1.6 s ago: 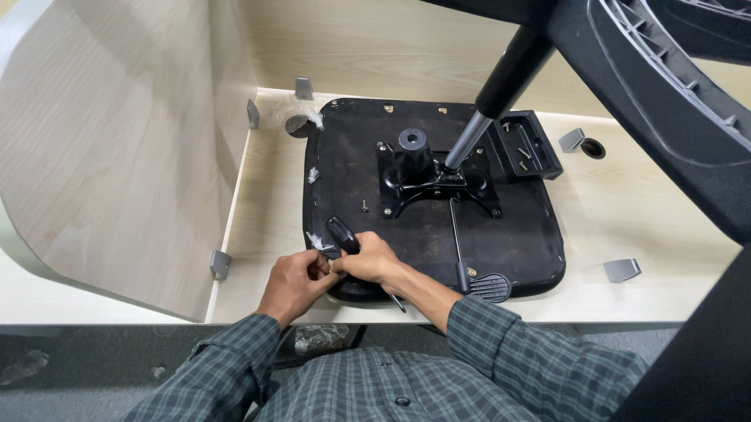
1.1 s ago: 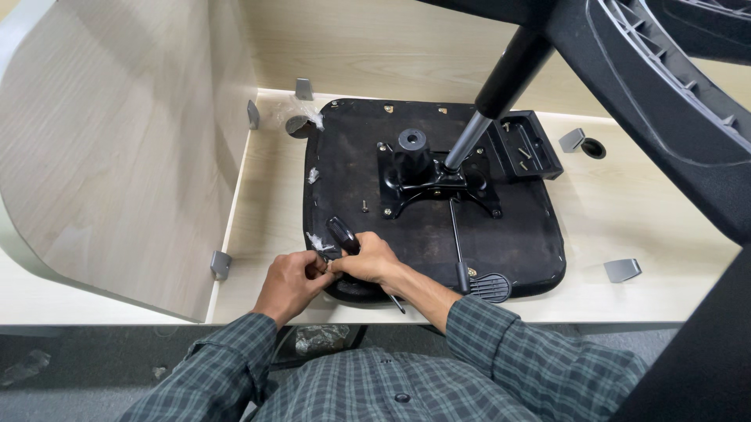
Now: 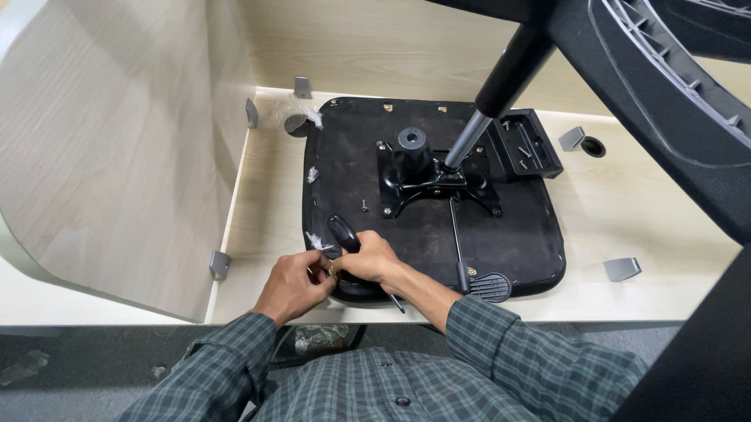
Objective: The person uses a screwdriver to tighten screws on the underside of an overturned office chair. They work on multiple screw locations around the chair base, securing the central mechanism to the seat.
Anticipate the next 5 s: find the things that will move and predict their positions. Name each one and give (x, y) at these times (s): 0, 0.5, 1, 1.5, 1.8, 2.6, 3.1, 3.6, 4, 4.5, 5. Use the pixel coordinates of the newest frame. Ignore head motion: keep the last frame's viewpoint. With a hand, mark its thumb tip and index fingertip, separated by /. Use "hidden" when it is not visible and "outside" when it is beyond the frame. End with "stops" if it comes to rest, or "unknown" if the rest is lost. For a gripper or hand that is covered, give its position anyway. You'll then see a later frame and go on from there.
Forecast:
black-handled screwdriver: (353, 247) (352, 247) (353, 244) (364, 212) (352, 224) (337, 235) (337, 227) (332, 227) (328, 232) (334, 230) (322, 241)
right hand: (335, 268)/(350, 263) (335, 268)/(349, 263) (333, 250)/(335, 257) (348, 195)/(351, 210) (332, 215)/(340, 228) (325, 255)/(336, 231) (325, 245)/(331, 225) (324, 246)/(320, 220) (319, 249)/(318, 228) (322, 240)/(324, 219) (323, 253)/(320, 234)

